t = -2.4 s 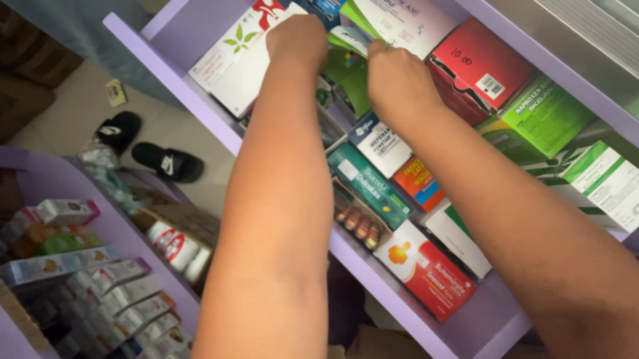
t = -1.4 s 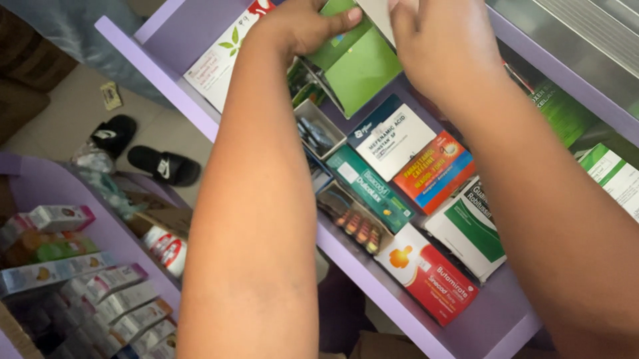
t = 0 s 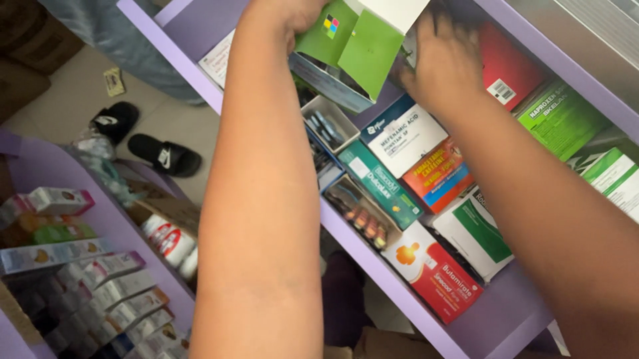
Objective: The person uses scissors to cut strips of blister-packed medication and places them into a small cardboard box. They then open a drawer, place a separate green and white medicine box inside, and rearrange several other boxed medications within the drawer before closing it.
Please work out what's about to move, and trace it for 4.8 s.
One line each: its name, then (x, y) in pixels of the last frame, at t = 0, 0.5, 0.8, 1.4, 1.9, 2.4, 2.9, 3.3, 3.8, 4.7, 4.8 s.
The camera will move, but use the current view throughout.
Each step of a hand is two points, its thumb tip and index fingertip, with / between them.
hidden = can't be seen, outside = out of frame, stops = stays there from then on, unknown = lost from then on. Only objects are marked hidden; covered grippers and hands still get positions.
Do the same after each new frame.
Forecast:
green medicine box with white lid: (349, 50) (337, 48) (341, 55) (354, 49) (391, 105) (514, 341) outside outside outside outside outside
white box with green edge and purple text: (411, 45) (397, 50) (396, 62) hidden hidden (402, 18) hidden hidden hidden hidden hidden
left hand: outside/(338, 16) (322, 2)/(324, 20) outside/(334, 23) outside/(350, 2) (346, 53)/(355, 55) (459, 318)/(451, 247) outside outside outside outside outside
right hand: (403, 69)/(421, 20) (379, 65)/(398, 10) (387, 83)/(405, 32) (414, 50)/(401, 21) (424, 93)/(428, 62) (576, 286)/(555, 239) outside outside outside outside outside

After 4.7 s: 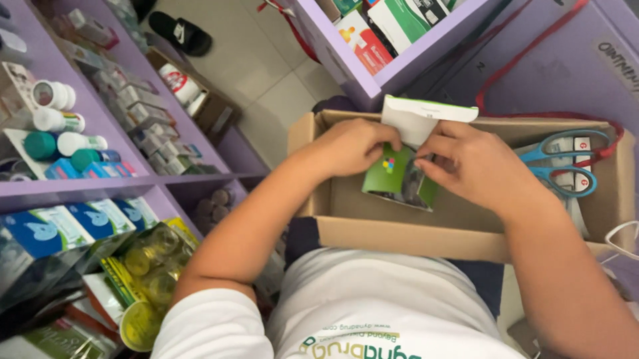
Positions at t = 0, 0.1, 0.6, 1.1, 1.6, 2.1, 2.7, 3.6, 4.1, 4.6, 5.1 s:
green medicine box with white lid: (404, 168) (398, 162) (410, 163) (414, 157) (409, 160) (408, 161) (404, 164) (395, 162) (400, 158) (403, 156) (411, 153)
left hand: (376, 154)/(395, 149) (374, 150)/(394, 145) (395, 183)/(405, 175) (404, 184)/(410, 168) (398, 138)/(384, 138) (387, 145)/(377, 137) (383, 150)/(392, 145) (369, 164)/(370, 156) (365, 169)/(363, 167) (373, 163)/(375, 161) (395, 160)/(418, 149)
right hand: (421, 170)/(422, 159) (422, 166)/(420, 155) (448, 162)/(437, 149) (441, 149)/(437, 119) (455, 157)/(444, 135) (447, 172)/(445, 145) (422, 175)/(407, 158) (410, 183)/(398, 173) (413, 182)/(396, 171) (431, 171)/(419, 159) (443, 166)/(434, 152)

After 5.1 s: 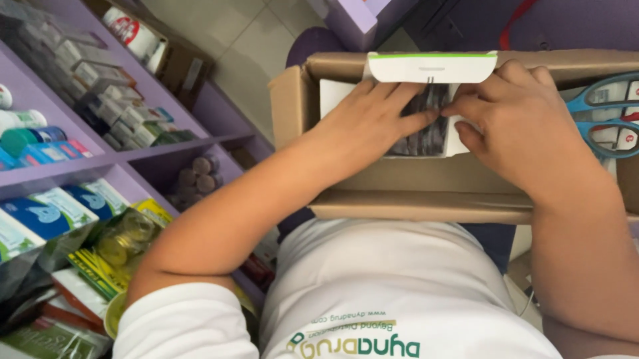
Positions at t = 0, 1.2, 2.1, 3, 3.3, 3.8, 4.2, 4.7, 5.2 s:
green medicine box with white lid: (421, 115) (429, 112) (434, 124) (460, 128) (487, 139) (522, 123) (520, 150) (497, 162) (531, 148)
pink and silver blister strip: hidden hidden (463, 170) (504, 130) (535, 102) (562, 62) outside (520, 101) (576, 105)
left hand: (402, 125)/(430, 109) (400, 121)/(405, 118) (406, 131)/(452, 75) (402, 116)/(448, 84) (417, 124)/(478, 86) (440, 111)/(510, 55) (439, 109)/(497, 39) (445, 132)/(486, 78) (451, 127)/(509, 65)
right hand: (461, 128)/(450, 111) (462, 160)/(464, 154) (469, 165)/(456, 147) (522, 131)/(526, 117) (556, 108)/(560, 107) (602, 50)/(610, 49) (602, 80)/(606, 62) (545, 105)/(567, 100) (602, 117)/(609, 112)

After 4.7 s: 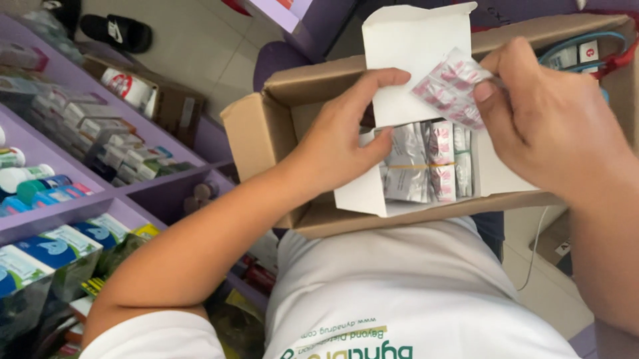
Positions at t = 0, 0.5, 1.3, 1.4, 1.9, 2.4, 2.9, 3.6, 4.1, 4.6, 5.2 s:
green medicine box with white lid: (424, 155) (436, 137) (423, 149) (404, 144) (403, 138) (374, 165) stops
pink and silver blister strip: (454, 88) (504, 82) (495, 80) (460, 86) (425, 86) (454, 120) (423, 116) (472, 83) (489, 86) (492, 95) (545, 59)
blue-handled scissors: (579, 58) (579, 58) (579, 58) (579, 58) (579, 58) (579, 58) (579, 58) (579, 58) (562, 51) (578, 61) (601, 76)
left hand: (388, 132)/(406, 74) (389, 126)/(414, 60) (367, 132)/(371, 121) (355, 116)/(354, 109) (370, 113)/(410, 52) (448, 112)/(451, 85) (412, 108)/(418, 90) (459, 76)/(451, 59) (477, 72)/(464, 48) (483, 86)/(491, 79) (508, 87)/(568, 53)
right hand: (478, 87)/(498, 77) (530, 89)/(538, 82) (531, 83)/(545, 75) (490, 84)/(502, 77) (441, 95)/(452, 79) (495, 102)/(500, 82) (448, 113)/(446, 102) (518, 76)/(520, 59) (554, 93)/(552, 71) (563, 86)/(569, 70) (616, 103)/outside

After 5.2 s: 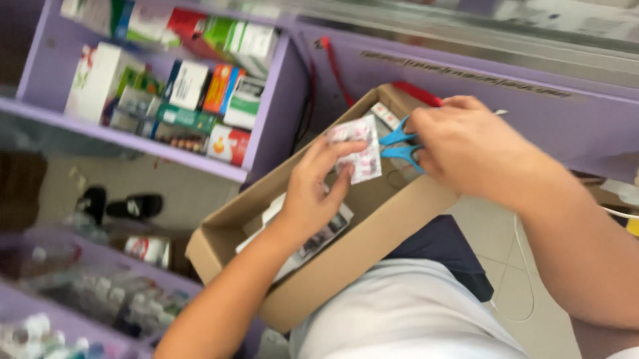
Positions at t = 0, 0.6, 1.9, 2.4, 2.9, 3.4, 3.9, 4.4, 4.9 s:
pink and silver blister strip: (355, 150) (238, 209) (245, 207) (253, 210) stops
blue-handled scissors: (399, 145) (331, 160) (368, 190) (365, 195) (373, 194) (370, 194) (368, 193) (353, 194) (371, 186)
left hand: (349, 168)/(362, 145) (240, 223)/(236, 203) (249, 227)/(228, 200) (259, 227)/(237, 200) stops
right hand: (420, 154)/(418, 134) (374, 184)/(360, 140) (396, 208)/(393, 186) (392, 215)/(392, 193) (400, 214)/(398, 191) (398, 211)/(398, 195) (400, 209)/(399, 194) (385, 212)/(386, 194) (407, 199)/(401, 186)

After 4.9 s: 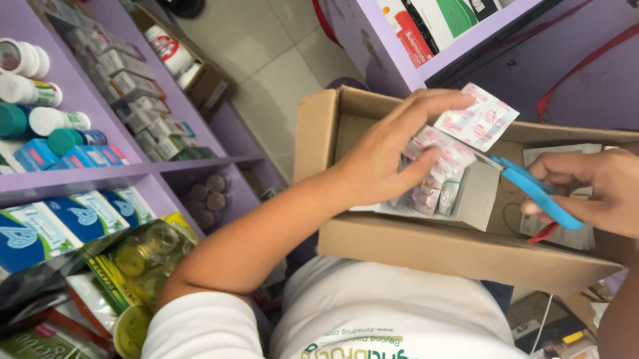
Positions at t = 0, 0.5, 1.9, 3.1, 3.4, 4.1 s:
pink and silver blister strip: (461, 133) (452, 129) (471, 144) (470, 151) (475, 158) (474, 159)
blue-handled scissors: (519, 179) (535, 212) (540, 144) (521, 204) (518, 204) (513, 198)
left hand: (431, 152)/(460, 108) (420, 137)/(448, 110) (460, 148)/(451, 139) (453, 153)/(490, 125) (457, 160)/(495, 133) (456, 161)/(497, 136)
right hand: (531, 214)/(530, 196) (532, 262)/(524, 205) (490, 157)/(511, 144) (503, 239)/(520, 228) (499, 235)/(514, 223) (498, 227)/(520, 224)

